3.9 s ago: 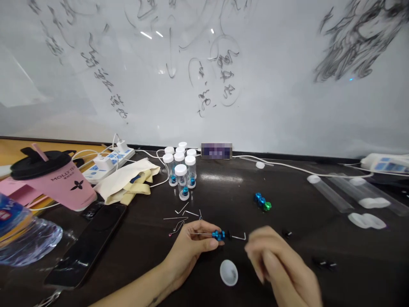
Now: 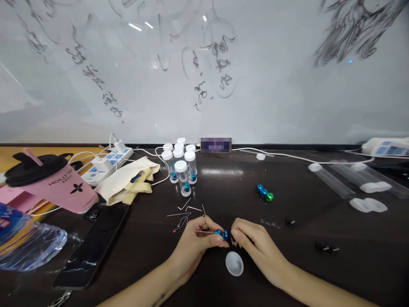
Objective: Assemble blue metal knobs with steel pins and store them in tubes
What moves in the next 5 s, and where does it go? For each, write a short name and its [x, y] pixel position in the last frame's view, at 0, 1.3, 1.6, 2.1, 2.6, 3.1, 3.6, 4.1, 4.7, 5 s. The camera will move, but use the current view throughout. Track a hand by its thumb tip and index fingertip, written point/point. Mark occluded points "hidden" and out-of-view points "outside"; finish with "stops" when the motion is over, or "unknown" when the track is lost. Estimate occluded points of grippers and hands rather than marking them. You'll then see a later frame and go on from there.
blue metal knob with steel pin: [222, 234] [221, 232] [220, 230] [220, 231] [220, 230] [219, 231] [222, 230] [224, 219] [220, 208] [220, 208]
black threaded knob: [231, 235] [231, 234] [229, 230] [229, 231] [230, 231] [229, 232] [231, 230] [233, 221] [228, 210] [228, 209]
left hand: [224, 237]/[220, 230] [225, 238]/[219, 231] [223, 235]/[217, 230] [224, 236]/[217, 230] [224, 237]/[217, 231] [224, 238]/[217, 230] [226, 235]/[219, 229] [229, 220]/[224, 218] [222, 209]/[220, 206] [222, 208]/[220, 207]
right hand: [233, 230]/[236, 247] [235, 225]/[232, 234] [229, 233]/[230, 229] [230, 231]/[227, 228] [233, 229]/[230, 233] [233, 228]/[227, 230] [233, 231]/[230, 230] [238, 222]/[233, 220] [229, 211]/[228, 210] [229, 210]/[228, 210]

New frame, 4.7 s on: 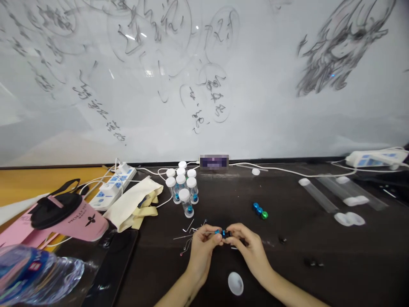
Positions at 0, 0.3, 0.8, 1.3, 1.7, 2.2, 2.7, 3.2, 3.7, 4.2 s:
left hand: [223, 235]/[220, 231] [222, 235]/[220, 232] [224, 234]/[222, 231] [227, 238]/[222, 234] stops

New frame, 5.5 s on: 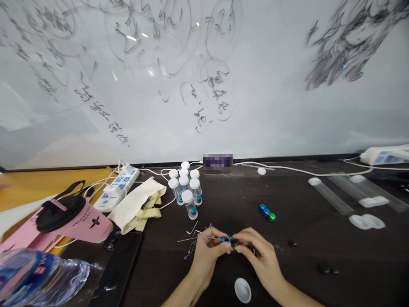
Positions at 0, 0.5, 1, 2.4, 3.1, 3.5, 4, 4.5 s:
right hand: [238, 244]/[234, 241] [239, 246]/[234, 243] [239, 246]/[235, 244] [237, 246]/[235, 246] [235, 246]/[235, 248] [236, 247]/[236, 248] [236, 246]/[234, 246] [235, 246]/[238, 248]

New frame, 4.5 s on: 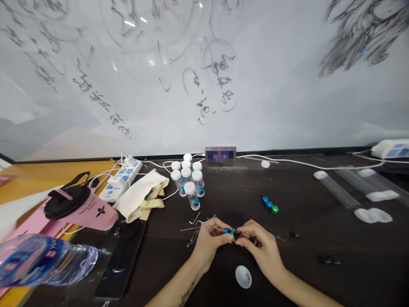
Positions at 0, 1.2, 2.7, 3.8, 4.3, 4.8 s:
left hand: [235, 239]/[229, 231] [236, 238]/[229, 231] [237, 239]/[231, 232] [232, 234]/[227, 227] [231, 232]/[226, 225] [233, 235]/[228, 226]
right hand: [238, 237]/[240, 238] [261, 226]/[246, 216] [250, 233]/[242, 223] [240, 234]/[237, 232] [242, 233]/[237, 223] [240, 235]/[237, 231]

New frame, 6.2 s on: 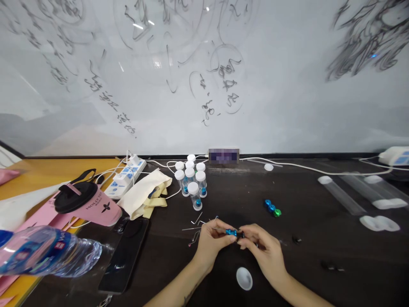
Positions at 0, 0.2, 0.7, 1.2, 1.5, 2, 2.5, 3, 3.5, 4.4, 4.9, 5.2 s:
right hand: [241, 238]/[241, 233] [241, 237]/[242, 234] [243, 237]/[244, 240] [246, 233]/[241, 238] [248, 233]/[238, 233] [242, 236]/[239, 235] [243, 235]/[240, 239] [242, 237]/[240, 232] [241, 236]/[239, 236] stops

